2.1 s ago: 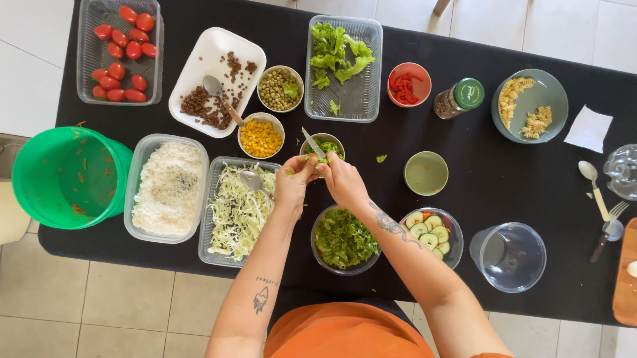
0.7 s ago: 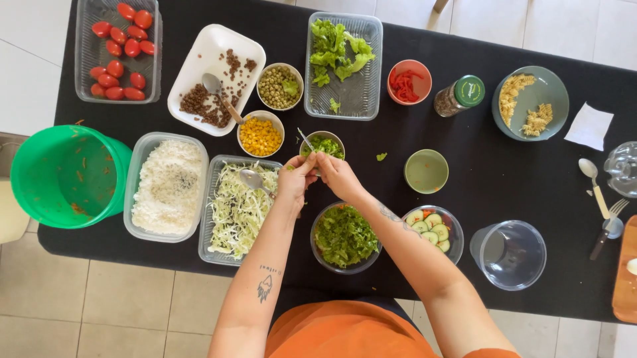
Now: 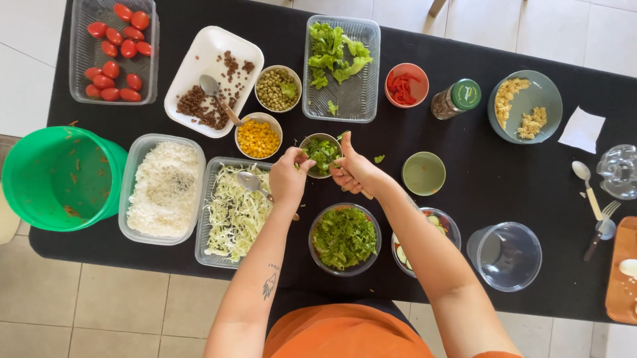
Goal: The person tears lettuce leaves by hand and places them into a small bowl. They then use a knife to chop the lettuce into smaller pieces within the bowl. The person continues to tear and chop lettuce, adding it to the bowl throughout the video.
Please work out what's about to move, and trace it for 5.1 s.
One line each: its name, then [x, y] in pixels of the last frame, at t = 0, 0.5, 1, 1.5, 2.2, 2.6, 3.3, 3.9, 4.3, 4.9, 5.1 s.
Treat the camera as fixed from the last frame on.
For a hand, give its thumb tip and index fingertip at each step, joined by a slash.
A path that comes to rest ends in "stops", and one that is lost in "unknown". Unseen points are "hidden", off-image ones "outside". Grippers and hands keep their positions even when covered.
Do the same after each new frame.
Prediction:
small knife with wooden handle: [338, 170] [333, 148] [332, 130] [365, 52] [345, 83] [349, 124] [314, 158] [319, 154] [322, 146] stops
lettuce leaf with pale stem: [350, 70] [350, 70] [350, 70] [355, 45] [313, 88] [327, 123] [314, 177] [318, 162] stops
left hand: [315, 161]/[307, 157] [316, 162]/[310, 161] [308, 68]/[311, 59] [323, 88]/[318, 82] [305, 75]/[299, 67] [329, 124]/[325, 116] [316, 170]/[311, 168] [309, 157]/[307, 158] [311, 157]/[310, 158] [317, 152]/[313, 154] [317, 152]/[313, 152]
right hand: [347, 127]/[339, 173] [325, 155]/[339, 148] [321, 148]/[332, 126] [362, 67]/[365, 46] [321, 79]/[325, 78] [325, 129]/[334, 127] [318, 163]/[317, 181] [320, 165]/[325, 175] [317, 157]/[326, 169] [326, 147]/[330, 168] [321, 155]/[329, 172]

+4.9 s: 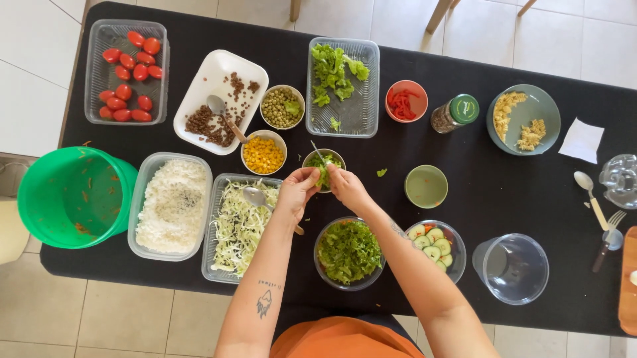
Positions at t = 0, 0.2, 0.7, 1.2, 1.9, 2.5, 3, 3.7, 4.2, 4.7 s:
small knife with wooden handle: [324, 163] [322, 165] [322, 169] [321, 167] [330, 182] [338, 182] [339, 176] [367, 159] [375, 159] [407, 169]
left hand: [321, 169]/[317, 170] [320, 169]/[316, 169] [324, 177]/[319, 174] [320, 174]/[319, 177] [320, 175]/[315, 175] [319, 171]/[318, 168] [332, 171]/[329, 167] [335, 170]/[330, 167] [330, 116]/[331, 108] [348, 61]/[353, 64]
right hand: [329, 164]/[333, 184] [324, 171]/[332, 188] [324, 168]/[333, 194] [322, 170]/[328, 196] [342, 146]/[334, 188] [353, 142]/[322, 185] [354, 141]/[325, 190] [353, 173]/[358, 165] [361, 172]/[365, 164] [396, 174]/[393, 171]

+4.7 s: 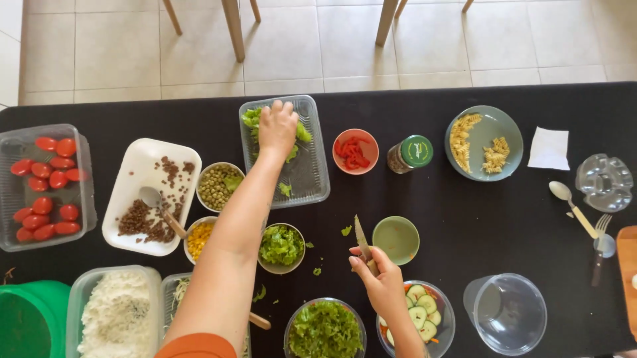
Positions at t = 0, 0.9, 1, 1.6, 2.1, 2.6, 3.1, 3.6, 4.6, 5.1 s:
small knife with wooden handle: [365, 250] [296, 298] [296, 300] [355, 257] [307, 304] [296, 286] [290, 271] [271, 265] [271, 259] [266, 274]
green lettuce leaf: [301, 131] [279, 322] [276, 321] [275, 311] [292, 316] [278, 306] [275, 286] [272, 274] [269, 264] [269, 275]
left hand: [286, 124]/[293, 125] [273, 316]/[271, 312] [271, 321]/[271, 317] [264, 330]/[261, 324] [289, 328]/[283, 314] [271, 302]/[268, 298] [265, 292]/[266, 282] [271, 275]/[268, 271] [264, 262]/[259, 260] [269, 275]/[270, 271]
right hand: [354, 260]/[352, 254] [296, 305]/[302, 298] [295, 308]/[301, 304] [344, 279]/[351, 269] [298, 315]/[298, 312] [277, 314]/[282, 301] [267, 303]/[278, 287] [270, 273]/[282, 283] [268, 270]/[277, 279] [266, 279]/[274, 291]

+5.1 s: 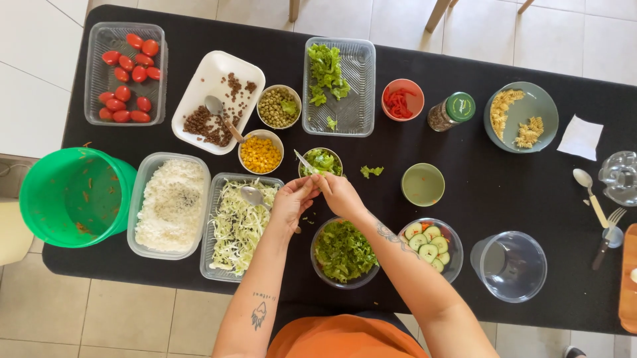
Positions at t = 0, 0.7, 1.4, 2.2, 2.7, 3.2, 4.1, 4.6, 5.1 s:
small knife with wooden handle: [315, 172] [332, 183] [340, 159] [346, 64] [378, 97] [373, 176] [365, 182] [359, 179] [322, 169]
ruffled lettuce piece: [339, 88] [339, 88] [339, 88] [335, 83] [348, 87] [350, 170] [333, 185] [330, 180] [323, 179]
left hand: [314, 178]/[313, 179] [320, 170]/[317, 164] [307, 176]/[307, 161] [292, 173]/[294, 167] [317, 156]/[316, 150] [343, 178]/[339, 172] [335, 188]/[330, 177] [329, 183]/[323, 181] [321, 178]/[321, 178]
right hand: [315, 175]/[317, 190] [344, 146]/[337, 188] [326, 173]/[333, 159] [330, 72]/[349, 82] [358, 98]/[359, 98] [353, 179]/[356, 174] [338, 183]/[343, 177] [331, 183]/[338, 178] [327, 179]/[333, 186]

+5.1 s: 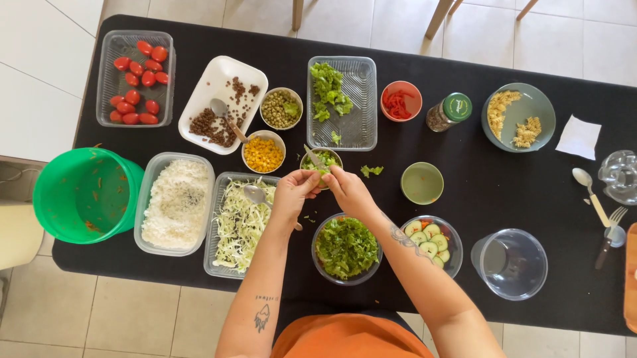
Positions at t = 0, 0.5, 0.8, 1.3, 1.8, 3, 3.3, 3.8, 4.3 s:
small knife with wooden handle: [320, 165] [315, 164] [315, 161] [314, 165] [323, 172] [331, 175] [352, 174] [346, 91] [338, 64]
ruffled lettuce piece: [320, 174] [314, 170] [313, 168] [309, 168] [306, 168] [313, 161] hidden hidden hidden
curly lettuce leaf: [341, 102] [341, 102] [341, 102] [341, 102] [341, 102] [341, 102] [341, 102] [335, 92] [327, 71]
left hand: [320, 174]/[319, 174] [316, 172]/[318, 170] [313, 170]/[310, 166] [313, 172]/[301, 167] [311, 167]/[293, 165] [314, 165]/[311, 158] [319, 177]/[316, 171] [326, 179]/[322, 161] [290, 174]/[290, 165]
right hand: [325, 175]/[332, 182] [316, 166]/[319, 190] [321, 169]/[320, 183] [315, 165]/[323, 190] [323, 153]/[328, 182] [343, 143]/[332, 178] [360, 139]/[343, 177] [338, 106]/[348, 102] [327, 79]/[335, 74]

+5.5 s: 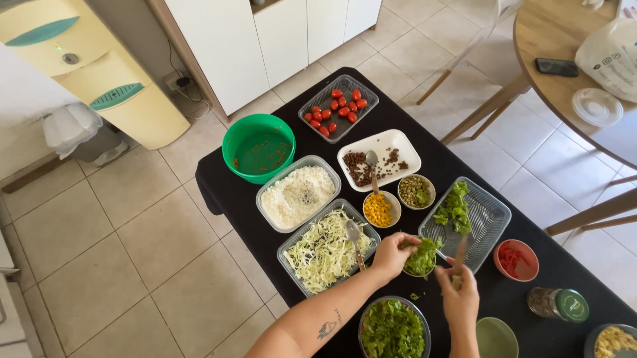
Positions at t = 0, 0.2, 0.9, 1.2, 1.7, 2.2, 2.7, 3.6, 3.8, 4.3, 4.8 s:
small knife with wooden handle: [459, 263] [442, 264] [448, 272] [454, 261] [458, 254] [453, 256] [434, 244] [423, 243] stops
curly lettuce leaf: [426, 251] [429, 253] [434, 250] [444, 250] [445, 246] [448, 246] [435, 240] [432, 245] stops
left hand: [416, 249]/[419, 245] [421, 256]/[423, 250] [422, 245]/[425, 242] [434, 244]/[435, 244] [427, 243]/[426, 235] [432, 245]/[430, 241] [421, 245]/[418, 247] [412, 244]/[407, 243] [412, 247]/[407, 248] [411, 245]/[409, 244] [417, 250]/[411, 240]
right hand: [439, 268]/[444, 274] [423, 273]/[433, 262] [430, 265]/[437, 260] [433, 256]/[440, 253] [431, 258]/[443, 243] [433, 247]/[437, 249] [425, 248]/[430, 257] [419, 247]/[417, 272] [417, 247]/[412, 270] [427, 247]/[418, 269] [422, 245]/[411, 269]

